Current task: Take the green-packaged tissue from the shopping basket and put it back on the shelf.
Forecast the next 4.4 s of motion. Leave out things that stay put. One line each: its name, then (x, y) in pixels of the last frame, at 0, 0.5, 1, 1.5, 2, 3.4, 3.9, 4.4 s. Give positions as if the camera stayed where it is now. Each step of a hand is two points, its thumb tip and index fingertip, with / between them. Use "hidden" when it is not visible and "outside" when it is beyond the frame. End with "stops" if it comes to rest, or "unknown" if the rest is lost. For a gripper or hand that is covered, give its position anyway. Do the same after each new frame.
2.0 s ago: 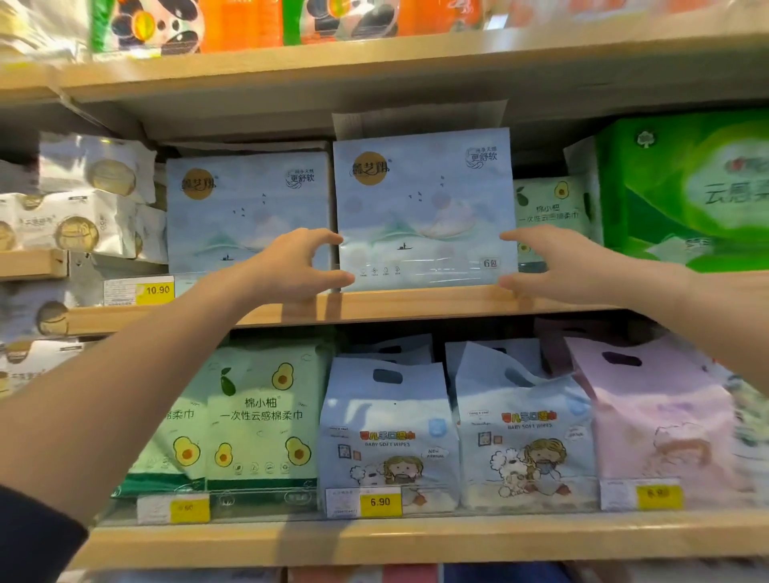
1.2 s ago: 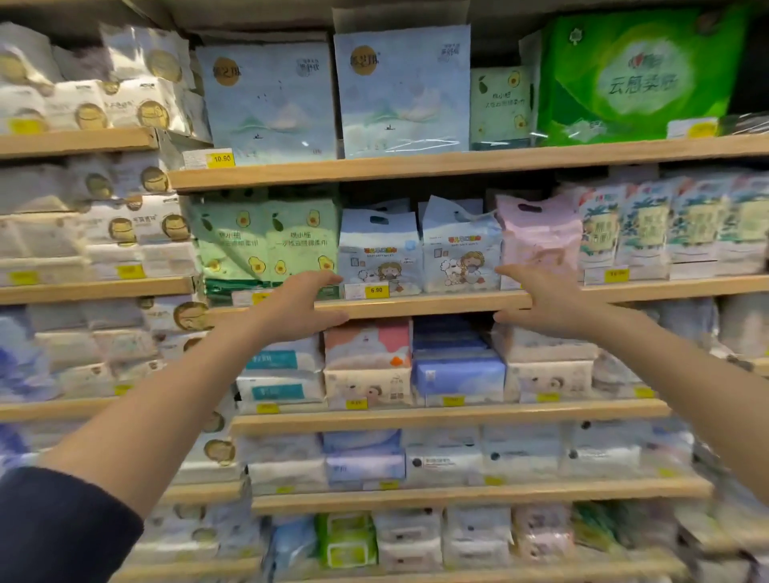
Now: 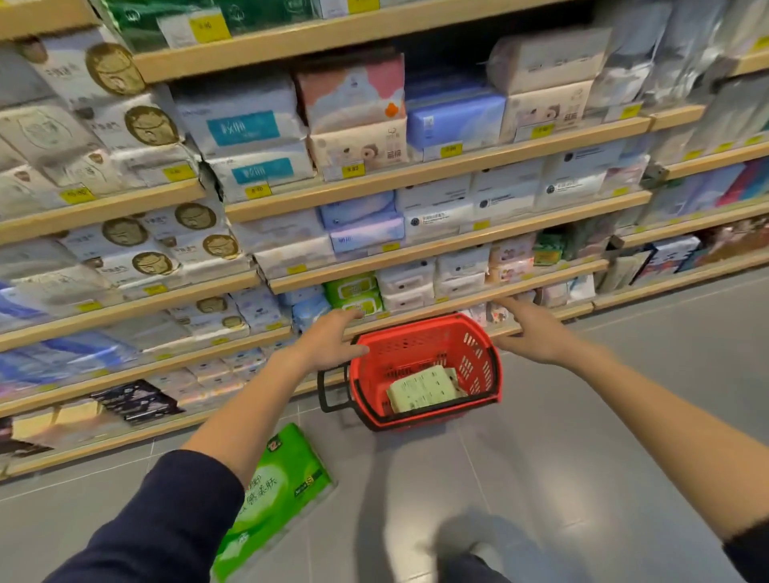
light green avocado-print tissue pack: (423, 391) (423, 391) (423, 391) (423, 391) (424, 394) (434, 301) (456, 168) outside
left hand: (370, 346)/(363, 311) (404, 347)/(395, 319) (400, 336)/(392, 325) (400, 384)/(402, 368) (411, 393)/(407, 379) (415, 306)/(416, 278) (432, 182)/(432, 149) (445, 32)/outside
right hand: (488, 342)/(492, 298) (498, 346)/(501, 321) (447, 350)/(457, 338) (425, 382)/(443, 378) (432, 383)/(454, 384) (449, 295)/(480, 288) (473, 168)/(521, 139) outside

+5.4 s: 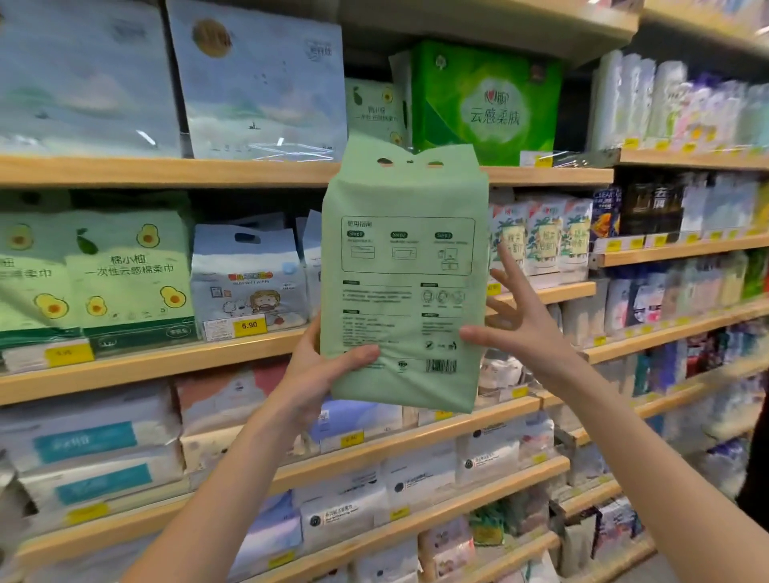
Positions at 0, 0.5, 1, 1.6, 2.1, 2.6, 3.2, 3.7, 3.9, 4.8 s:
light green avocado-print tissue pack: (404, 286) (365, 231) (308, 203) (314, 200) (396, 209) (461, 111) (430, 61) (408, 103) (404, 108) (391, 118)
left hand: (382, 366)/(357, 317) (324, 296)/(298, 258) (349, 278)/(310, 211) (316, 235)/(264, 181) (370, 243)/(353, 205) (421, 145)/(410, 103) (388, 89)/(380, 42) (386, 138)/(385, 66) (380, 146)/(378, 68) (367, 150)/(366, 80)
right hand: (460, 335)/(492, 237) (370, 292)/(436, 213) (342, 257)/(389, 219) (313, 301)/(319, 229) (434, 236)/(449, 173) (477, 155)/(503, 89) (442, 102)/(467, 38) (420, 140)/(429, 78) (418, 141)/(422, 78) (411, 150)/(407, 94)

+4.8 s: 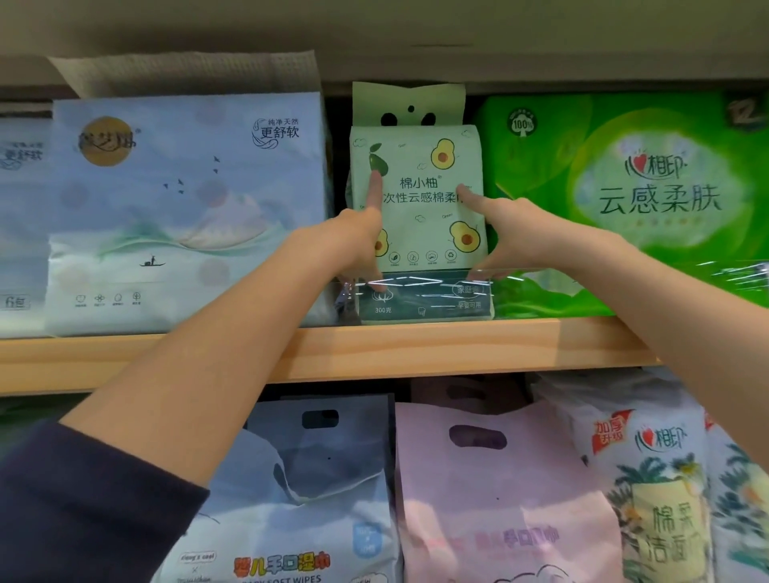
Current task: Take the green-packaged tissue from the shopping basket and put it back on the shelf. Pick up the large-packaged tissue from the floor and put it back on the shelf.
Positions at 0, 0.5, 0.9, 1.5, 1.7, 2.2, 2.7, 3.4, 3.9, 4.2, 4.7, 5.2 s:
left hand: (383, 282)/(377, 169) (378, 247)/(372, 187) (213, 321)/(233, 274) unknown
right hand: (469, 275)/(458, 182) (463, 246)/(466, 187) (380, 302)/(381, 256) unknown

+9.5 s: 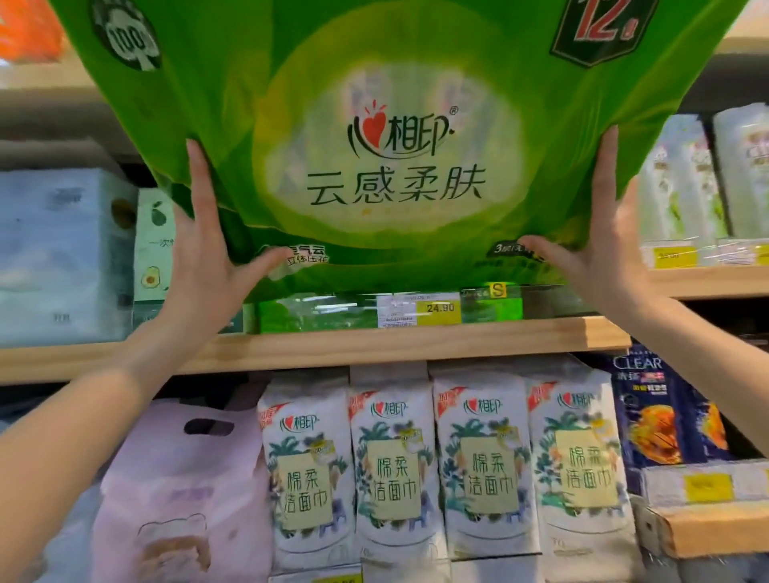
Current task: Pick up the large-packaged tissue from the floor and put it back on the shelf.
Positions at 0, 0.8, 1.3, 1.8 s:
large bright green tissue multipack: (396, 138) (386, 198) (383, 199) (394, 216)
left hand: (295, 242)/(184, 143) (296, 282)/(219, 174) (326, 154)/(241, 47) (337, 171)/(291, 98)
right hand: (525, 234)/(610, 135) (490, 277)/(540, 184) (425, 163)/(486, 33) (413, 181)/(451, 88)

